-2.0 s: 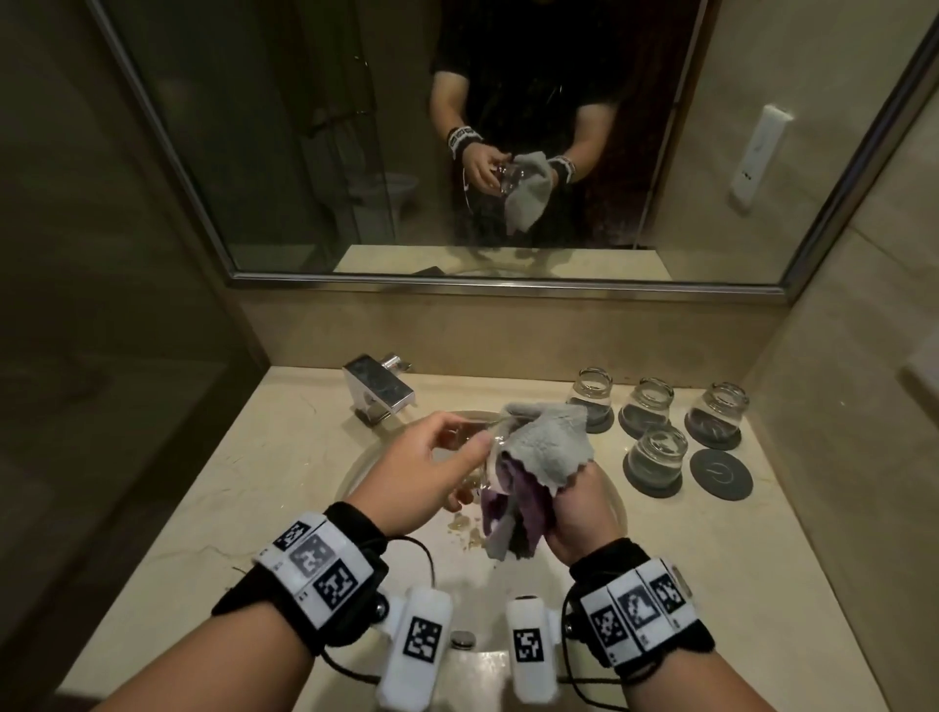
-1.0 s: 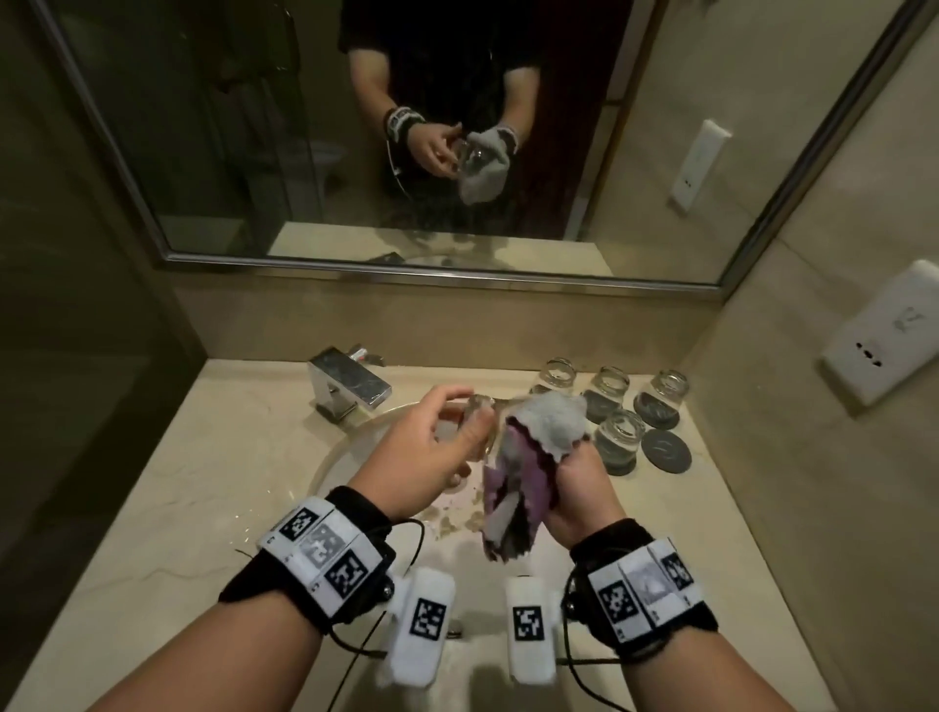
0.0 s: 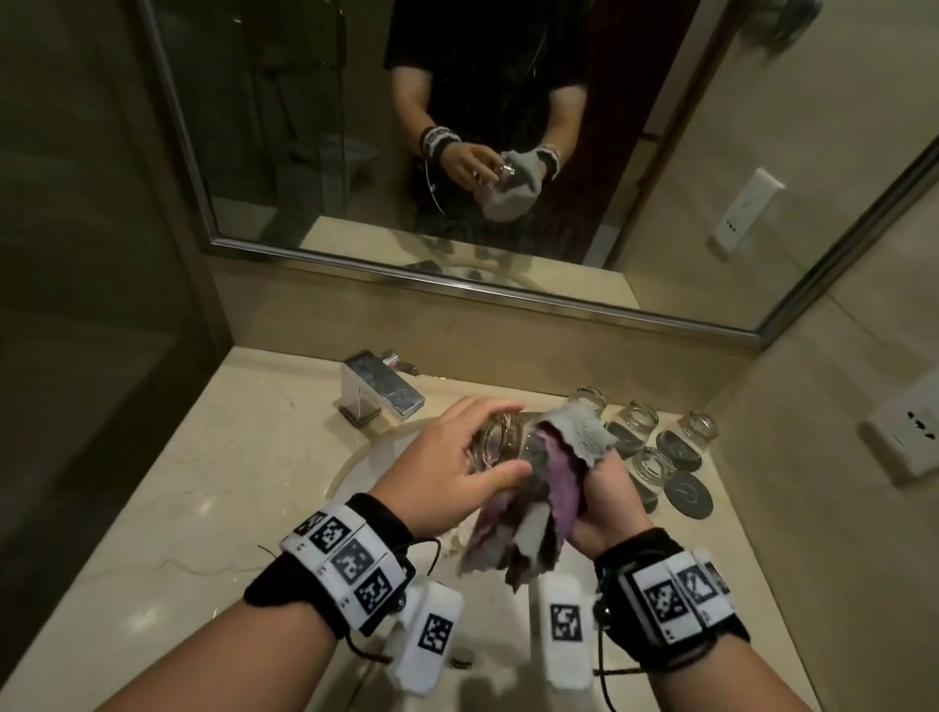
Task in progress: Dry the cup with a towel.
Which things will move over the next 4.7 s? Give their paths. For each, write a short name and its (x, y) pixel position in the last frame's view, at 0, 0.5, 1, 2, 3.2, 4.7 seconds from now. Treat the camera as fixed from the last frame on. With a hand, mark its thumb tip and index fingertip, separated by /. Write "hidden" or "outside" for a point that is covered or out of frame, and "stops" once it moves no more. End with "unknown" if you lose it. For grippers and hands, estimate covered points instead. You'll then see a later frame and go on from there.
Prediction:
clear glass cup: (508, 445) (559, 451) (618, 462) (633, 462) (647, 478) (628, 466)
grey and purple towel: (540, 487) (607, 494) (616, 538) (668, 500) (639, 493) (625, 487)
left hand: (529, 455)/(523, 399) (595, 445)/(558, 424) (650, 503)/(628, 438) (650, 504)/(653, 422) (661, 499)/(668, 425) (650, 491)/(648, 408)
right hand: (544, 415)/(522, 423) (625, 457)/(577, 434) (667, 443)/(602, 435) (684, 449)/(602, 432) (635, 435)/(605, 435) (620, 430)/(594, 433)

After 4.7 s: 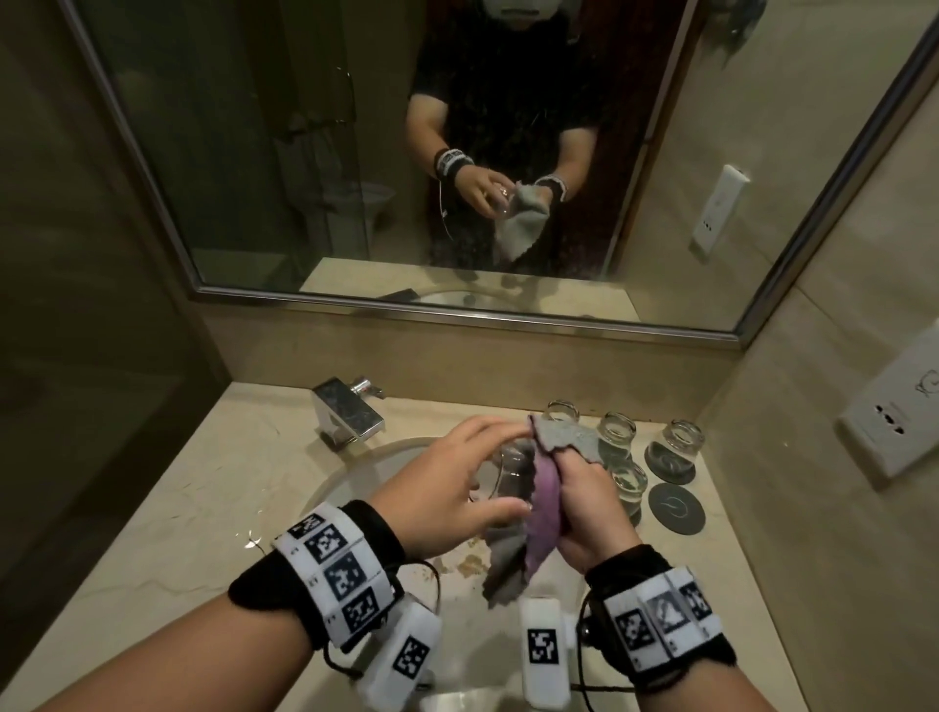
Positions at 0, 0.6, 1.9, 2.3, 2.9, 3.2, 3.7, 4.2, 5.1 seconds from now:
clear glass cup: (514, 473) (498, 465) (481, 463) (484, 455) (478, 468) (468, 465) (457, 450) (453, 421) (658, 509)
grey and purple towel: (540, 496) (548, 464) (523, 496) (530, 492) (534, 466) (523, 474) (528, 468) (516, 474) (634, 539)
left hand: (533, 497)/(536, 414) (510, 454)/(502, 422) (506, 494)/(511, 411) (511, 482)/(512, 401) (496, 432)/(494, 431) (479, 425)/(483, 454) (466, 448)/(459, 415) (415, 408)/(454, 436) (620, 475)/(642, 510)
right hand: (532, 439)/(512, 444) (537, 459)/(536, 469) (514, 440)/(492, 439) (527, 437)/(507, 436) (517, 454)/(513, 439) (490, 483)/(494, 426) (510, 454)/(510, 413) (516, 481)/(515, 466) (656, 547)/(658, 527)

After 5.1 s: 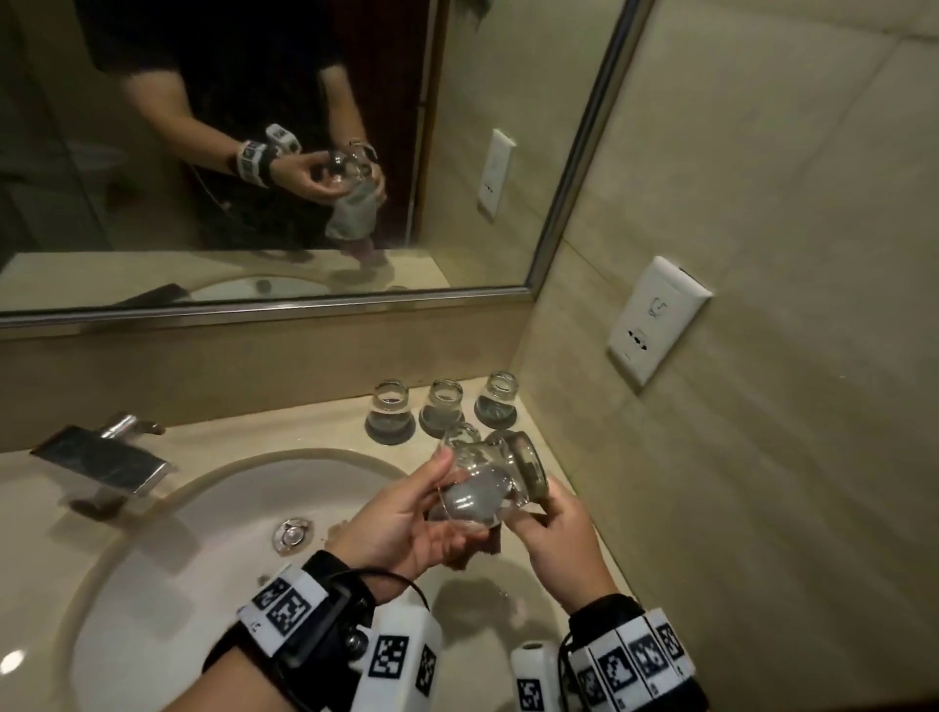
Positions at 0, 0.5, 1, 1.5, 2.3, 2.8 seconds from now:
clear glass cup: (493, 476) (540, 484) (557, 427) (522, 429) (515, 430) (532, 434)
grey and purple towel: (478, 506) (512, 499) (481, 473) (466, 455) (442, 462) (473, 483)
left hand: (455, 452)/(481, 475) (516, 462)/(518, 473) (459, 433)/(476, 459) (449, 414)/(457, 441) (421, 426)/(430, 447) (462, 440)/(470, 460)
right hand: (499, 504)/(497, 485) (555, 472)/(537, 466) (545, 416)/(571, 396) (505, 423)/(530, 400) (498, 417)/(524, 396) (485, 492)/(474, 476)

